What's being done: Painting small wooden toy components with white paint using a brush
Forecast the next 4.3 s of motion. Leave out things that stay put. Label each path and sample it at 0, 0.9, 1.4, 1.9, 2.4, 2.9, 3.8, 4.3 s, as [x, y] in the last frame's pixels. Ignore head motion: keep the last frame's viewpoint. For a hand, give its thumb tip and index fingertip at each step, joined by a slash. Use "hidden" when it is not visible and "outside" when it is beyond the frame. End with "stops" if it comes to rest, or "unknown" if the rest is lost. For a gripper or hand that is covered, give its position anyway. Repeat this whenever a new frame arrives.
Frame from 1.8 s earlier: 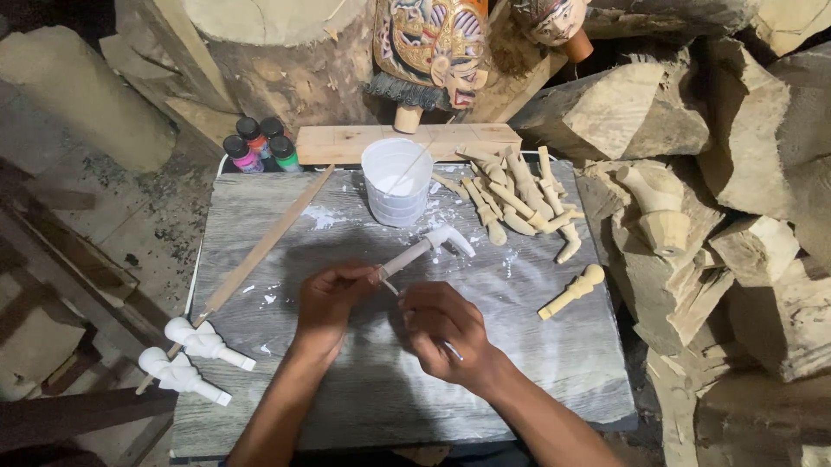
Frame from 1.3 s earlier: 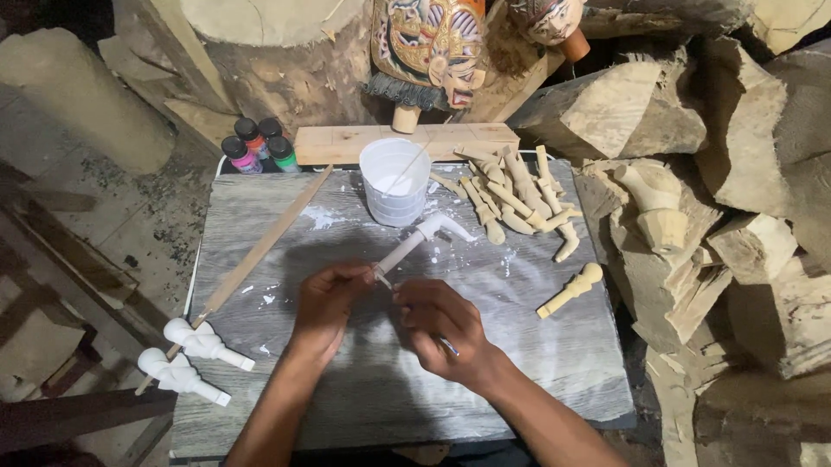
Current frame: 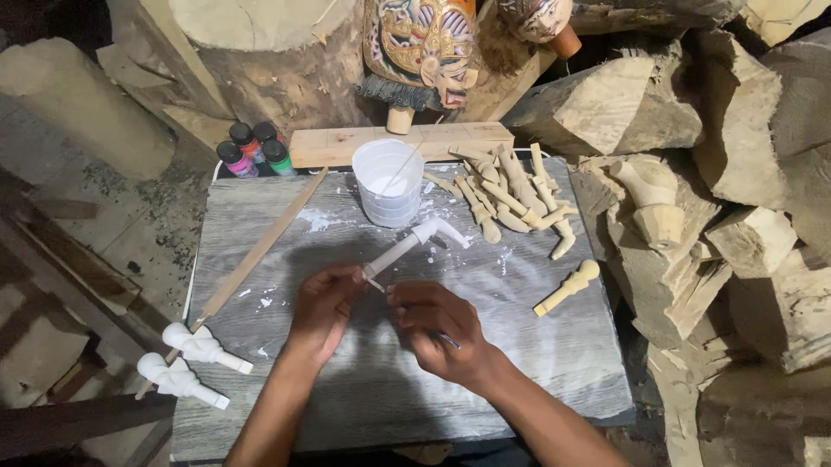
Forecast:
right hand: [404, 314]/[407, 321] [410, 321]/[403, 327] [412, 314]/[405, 323] [410, 305]/[417, 316] [415, 313]/[414, 320] [409, 321]/[406, 328] [414, 333]/[404, 328] [408, 320]/[402, 324]

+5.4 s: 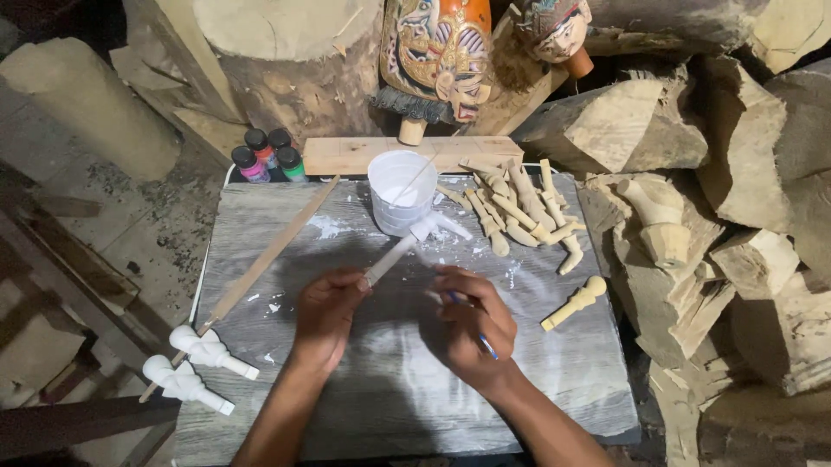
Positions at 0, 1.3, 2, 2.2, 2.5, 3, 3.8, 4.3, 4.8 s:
white L-shaped wooden puppet limb: [404, 244] [407, 247] [410, 254] [410, 255] [410, 253] [415, 262] stops
thin blue-handled paintbrush: [458, 307] [453, 308] [432, 331] [450, 316] [437, 326] [453, 318] [450, 315] [461, 308] [460, 310]
left hand: [365, 284]/[363, 275] [368, 284]/[363, 282] [374, 290]/[368, 295] [378, 291]/[371, 297] [378, 292]/[375, 296] [381, 291]/[377, 292] [380, 293]/[378, 295] [379, 305]/[381, 306] [378, 305]/[378, 308]
right hand: [455, 307]/[444, 316] [458, 318]/[437, 321] [427, 345]/[424, 342] [447, 321]/[437, 324] [431, 325]/[427, 334] [442, 311]/[441, 324] [440, 312]/[440, 322] [452, 308]/[448, 315] [446, 307]/[451, 316]

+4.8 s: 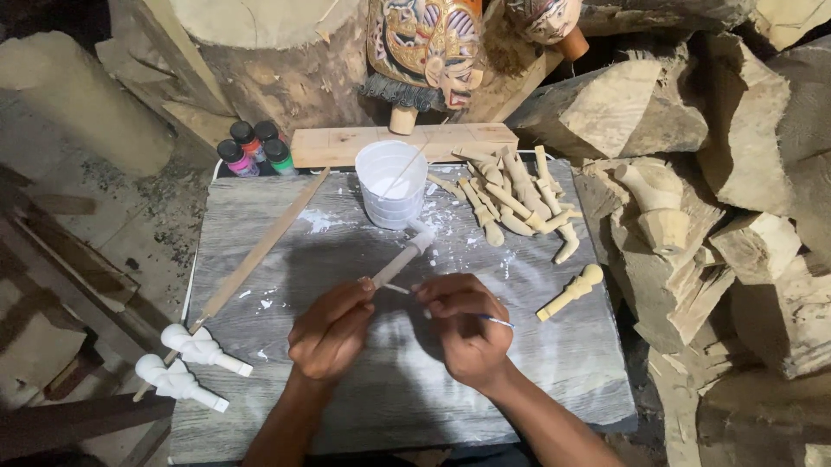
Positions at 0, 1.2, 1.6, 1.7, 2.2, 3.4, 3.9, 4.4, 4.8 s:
white L-shaped wooden puppet limb: [404, 258] [405, 264] [405, 264] [405, 264] [402, 262] [400, 248] [388, 229] [381, 224] [388, 236]
thin blue-handled paintbrush: [449, 306] [461, 303] [447, 316] [455, 301] [454, 309] [444, 310] [427, 322] stops
left hand: [367, 301]/[368, 305] [373, 302]/[371, 306] [370, 307]/[373, 310] [372, 310]/[372, 315] [377, 307]/[372, 312] [357, 277]/[349, 270] [363, 284]/[355, 276] [365, 286]/[357, 282] [365, 291]/[357, 284]
right hand: [435, 303]/[440, 313] [447, 293]/[448, 306] [436, 316]/[437, 323] [448, 296]/[446, 310] [444, 307]/[443, 315] [427, 300]/[426, 318] [421, 326]/[423, 338] [424, 326]/[422, 342] [428, 328]/[424, 335]

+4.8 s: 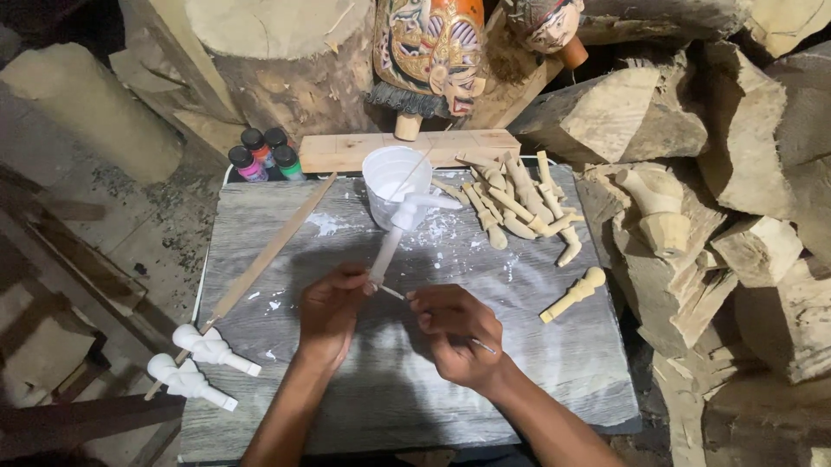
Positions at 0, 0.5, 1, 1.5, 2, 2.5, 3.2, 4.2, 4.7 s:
white L-shaped wooden puppet limb: [393, 236] [397, 251] [404, 253] [395, 249] [384, 263] [363, 252] [320, 221] [327, 213] [331, 212]
thin blue-handled paintbrush: [436, 318] [454, 314] [471, 313] [469, 312] [462, 315] [464, 311] [462, 304] [466, 312] [465, 311]
left hand: [371, 290]/[363, 283] [367, 287]/[362, 282] [371, 289]/[362, 282] [359, 281]/[352, 278] [339, 280]/[335, 279] [327, 273]/[322, 271] [331, 250]/[336, 263] [349, 242]/[354, 252] [357, 237]/[363, 251]
right hand: [432, 322]/[428, 329] [452, 323]/[444, 326] [463, 320]/[464, 328] [461, 312]/[458, 326] [453, 314]/[450, 325] [459, 326]/[449, 317] [450, 300]/[444, 314] [454, 305]/[442, 318] [457, 305]/[443, 318]

